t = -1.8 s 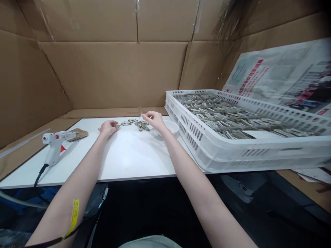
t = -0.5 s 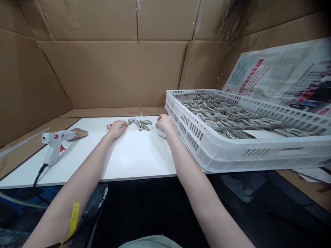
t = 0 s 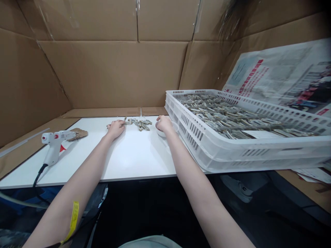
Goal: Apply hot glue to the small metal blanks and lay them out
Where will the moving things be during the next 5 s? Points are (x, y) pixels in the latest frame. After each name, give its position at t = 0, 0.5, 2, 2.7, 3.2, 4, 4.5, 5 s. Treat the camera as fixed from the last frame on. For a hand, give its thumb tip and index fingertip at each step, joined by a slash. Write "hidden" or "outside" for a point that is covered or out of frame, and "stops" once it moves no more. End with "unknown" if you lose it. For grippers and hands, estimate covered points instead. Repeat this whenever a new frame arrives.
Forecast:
small oval metal blank: (125, 121) (124, 120) (139, 122) (141, 121) stops
left hand: (124, 126)/(127, 123) (123, 124)/(126, 121) (140, 127)/(140, 123) (143, 127)/(139, 121) (141, 125)/(137, 122) (140, 123)/(138, 119) stops
right hand: (160, 128)/(157, 121) (159, 124)/(158, 118) (146, 116)/(149, 112) (143, 119)/(145, 114) (142, 120)/(144, 115) (142, 120)/(143, 117) stops

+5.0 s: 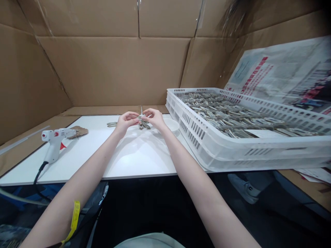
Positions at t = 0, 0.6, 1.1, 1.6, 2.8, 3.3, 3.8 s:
small oval metal blank: (141, 117) (139, 117) (139, 117) (140, 117) (139, 118) (139, 118) (132, 117)
left hand: (140, 120)/(138, 116) (138, 118)/(136, 115) (138, 118)/(136, 115) (138, 118)/(137, 115) (138, 118)/(138, 116) (139, 118)/(138, 117) (132, 118)/(130, 117)

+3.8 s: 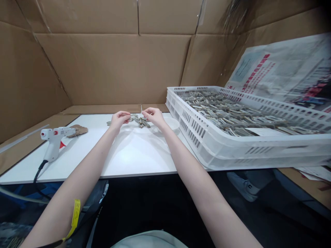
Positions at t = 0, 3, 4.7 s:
small oval metal blank: (132, 116) (113, 126) hidden
thin applicator stick: (142, 112) (145, 112) (159, 122)
left hand: (132, 117)/(130, 115) (112, 125)/(110, 122) (125, 121)/(127, 120)
right hand: (142, 112)/(143, 115) (145, 112)/(145, 115) (160, 124)/(159, 123)

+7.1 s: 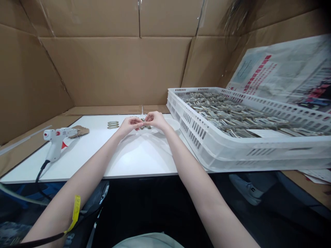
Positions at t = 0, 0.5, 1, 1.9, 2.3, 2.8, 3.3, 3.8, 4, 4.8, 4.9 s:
small oval metal blank: (142, 123) (126, 125) (115, 130) (112, 130) stops
small oval metal blank: hidden hidden hidden hidden hidden hidden (143, 124) (144, 122) (144, 122) (140, 117) (141, 117)
thin applicator stick: (145, 121) (146, 116) (146, 115) (147, 115) (157, 119) (158, 124) (158, 122) (158, 120) (157, 116) (148, 116) (147, 116)
left hand: (144, 124)/(143, 124) (127, 126)/(126, 126) (113, 130)/(112, 127) (121, 128)/(116, 124) (135, 124)/(136, 120) (143, 128)/(149, 125) (144, 123)/(145, 125) (145, 122)/(146, 124) (144, 122)/(145, 123) (145, 121)/(143, 114) (145, 121)/(143, 114)
right hand: (143, 125)/(146, 122) (146, 117)/(147, 120) (148, 116)/(148, 119) (148, 116)/(149, 119) (159, 119)/(157, 119) (159, 127)/(159, 126) (159, 124)/(159, 123) (157, 120)/(158, 120) (157, 116)/(158, 117) (146, 117)/(150, 118) (146, 117)/(149, 118)

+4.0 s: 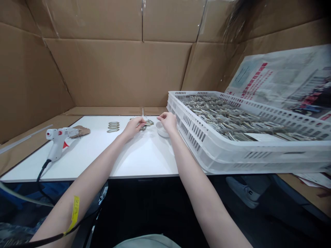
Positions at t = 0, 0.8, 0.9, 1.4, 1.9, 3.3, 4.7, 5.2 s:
small oval metal blank: (145, 123) (141, 119) (142, 119) (142, 119) (142, 119) (141, 118) (117, 131) (114, 133)
thin applicator stick: (158, 118) (149, 118) (149, 118) (148, 118) (148, 118) (146, 117) (152, 114) (152, 114)
left hand: (145, 124)/(146, 125) (146, 123)/(144, 116) (146, 123)/(144, 115) (146, 123)/(145, 116) (146, 123)/(145, 116) (145, 121)/(144, 116) (120, 126)/(117, 123) (117, 125)/(115, 122)
right hand: (158, 118)/(158, 119) (147, 119)/(150, 120) (147, 119)/(150, 120) (146, 120)/(150, 120) (146, 120)/(151, 120) (145, 120)/(147, 119) (152, 115)/(152, 116) (152, 115)/(152, 116)

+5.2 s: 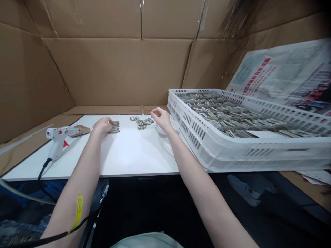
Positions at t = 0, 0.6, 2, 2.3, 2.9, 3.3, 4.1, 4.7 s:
small oval metal blank: hidden hidden (137, 122) (137, 121) (140, 118) (145, 119) stops
thin applicator stick: (152, 112) (152, 112) (162, 123) (161, 120) (156, 115) (152, 115) (150, 116) (149, 116)
left hand: (117, 124)/(115, 121) (120, 123)/(119, 122) (138, 125)/(142, 121) (137, 123)/(140, 120) (140, 120)/(141, 118) (146, 123)/(144, 121) stops
right hand: (152, 113)/(152, 115) (153, 113)/(152, 115) (164, 126)/(161, 123) (162, 121)/(162, 120) (157, 115)/(157, 116) (152, 116)/(154, 116) (149, 117)/(156, 116) (148, 117)/(151, 118)

